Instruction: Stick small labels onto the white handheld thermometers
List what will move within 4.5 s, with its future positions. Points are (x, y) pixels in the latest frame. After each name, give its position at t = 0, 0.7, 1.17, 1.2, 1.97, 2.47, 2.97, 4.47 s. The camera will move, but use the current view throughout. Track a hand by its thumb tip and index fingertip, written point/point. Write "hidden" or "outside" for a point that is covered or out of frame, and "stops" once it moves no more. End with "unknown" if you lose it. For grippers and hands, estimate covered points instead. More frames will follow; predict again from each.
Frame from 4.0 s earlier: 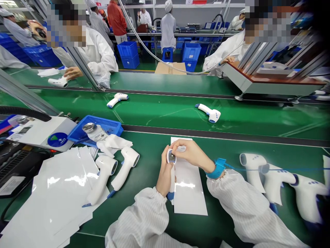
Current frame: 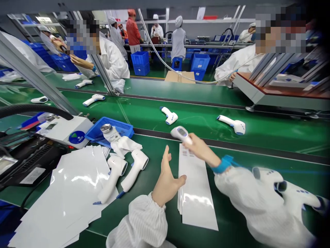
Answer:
white and blue handheld thermometer: (183, 136) (193, 105) stops
white and blue handheld thermometer: (170, 115) (158, 111) (177, 173) (179, 174) (190, 171) stops
left hand: (185, 176)/(167, 148) (164, 163)/(164, 158) (184, 166)/(171, 151) (185, 166)/(172, 152) (195, 165)/(183, 150) (195, 166)/(185, 151) (197, 169)/(186, 151) (193, 169)/(186, 151)
right hand: (184, 144)/(184, 139) (159, 114)/(161, 111) (190, 157)/(185, 147) (193, 153)/(190, 147) (200, 150)/(198, 152) (201, 163)/(200, 166) (196, 160)/(197, 161) (194, 157)/(194, 159)

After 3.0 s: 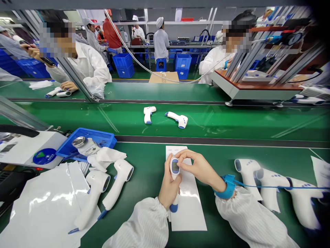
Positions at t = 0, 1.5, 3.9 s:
white and blue handheld thermometer: (175, 178) (175, 177) (160, 196)
white and blue handheld thermometer: (178, 119) (178, 119) (218, 166)
left hand: (182, 172)/(171, 154) (178, 173)/(171, 154) (160, 168)/(161, 160)
right hand: (179, 163)/(180, 165) (177, 161)/(177, 163) (228, 152)/(222, 149)

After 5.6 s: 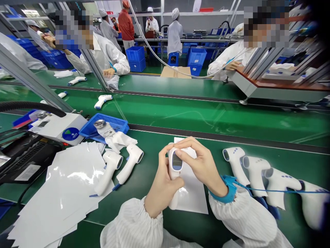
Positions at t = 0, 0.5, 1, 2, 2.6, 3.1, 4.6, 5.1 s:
white and blue handheld thermometer: (175, 171) (172, 166) (170, 155) (185, 104) stops
white and blue handheld thermometer: (236, 163) (236, 163) (236, 163) hidden (179, 165) stops
left hand: (183, 180)/(174, 147) (182, 178)/(170, 146) (174, 158)/(163, 137) (193, 165)/(180, 148) (185, 161)/(175, 145) (184, 161)/(175, 145) (185, 164)/(176, 144) (186, 164)/(177, 145)
right hand: (177, 152)/(175, 151) (172, 166)/(171, 147) (170, 168)/(169, 156) unknown

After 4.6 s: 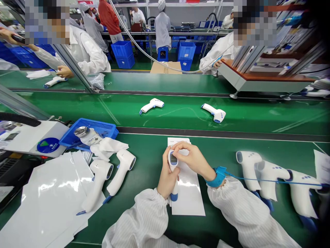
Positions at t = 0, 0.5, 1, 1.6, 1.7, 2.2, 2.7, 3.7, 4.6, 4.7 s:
white and blue handheld thermometer: (173, 170) (174, 170) (174, 170) (174, 171) (174, 171) (174, 171) (172, 170) (141, 165) (147, 166) (145, 165)
white and blue handheld thermometer: (214, 113) (214, 113) (214, 113) (214, 113) (214, 113) (214, 113) (214, 113) hidden hidden (232, 153)
white and blue handheld thermometer: hidden hidden hidden hidden hidden hidden hidden (220, 108) (210, 108) (201, 113)
left hand: (179, 167)/(170, 146) (180, 167)/(170, 147) (178, 166)/(170, 147) (177, 168)/(169, 147) (177, 169)/(169, 147) (178, 170)/(170, 147) (176, 161)/(166, 147) (154, 158)/(134, 144) (158, 159)/(138, 144) (158, 159)/(136, 144)

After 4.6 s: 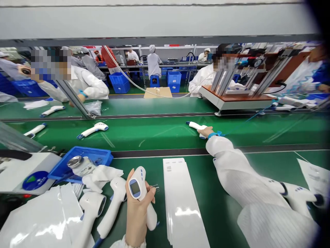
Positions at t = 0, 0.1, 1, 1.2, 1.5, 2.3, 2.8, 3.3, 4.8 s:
white and blue handheld thermometer: (142, 194) (140, 193) (163, 200) (164, 198) (167, 194) (170, 192) (169, 192) (170, 192) (169, 196)
white and blue handheld thermometer: (199, 128) (191, 133) (202, 172) stops
left hand: (153, 184)/(133, 170) (153, 185)/(131, 169) (176, 193)/(159, 172) (177, 194)/(161, 173) (179, 191)/(168, 169) (179, 191)/(168, 170) (179, 192)/(169, 170) (178, 193)/(169, 170) (172, 187)/(168, 172)
right hand: (197, 127)/(198, 125) (197, 137)/(195, 132) (173, 190)/(176, 191) (176, 192)/(181, 190) (175, 202)/(177, 198) (171, 179)/(173, 178) (171, 178)/(173, 177) (171, 178)/(172, 177) (172, 180)/(172, 173)

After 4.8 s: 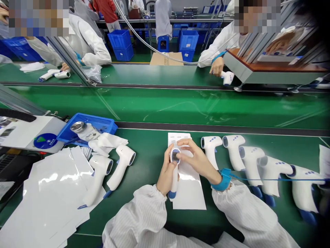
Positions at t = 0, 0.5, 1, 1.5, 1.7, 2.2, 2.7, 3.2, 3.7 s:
white and blue handheld thermometer: (174, 167) (171, 165) (179, 105) (170, 101) stops
white and blue handheld thermometer: hidden (235, 103) (235, 103) (214, 96) (174, 150) (151, 169) (146, 157) (146, 154) (156, 162)
left hand: (175, 159)/(172, 145) (172, 159)/(167, 143) (170, 156)/(171, 145) (153, 148)/(155, 141) (167, 151)/(162, 135) (162, 159)/(149, 142) (157, 148)/(147, 135) (157, 148)/(146, 135) (167, 158)/(155, 141)
right hand: (177, 152)/(177, 146) (178, 153)/(177, 151) (182, 110)/(185, 105) (212, 101)/(212, 99) (183, 143)/(178, 129) (175, 164)/(181, 148) (165, 146)/(162, 148) (162, 145)/(161, 148) (171, 175)/(174, 177)

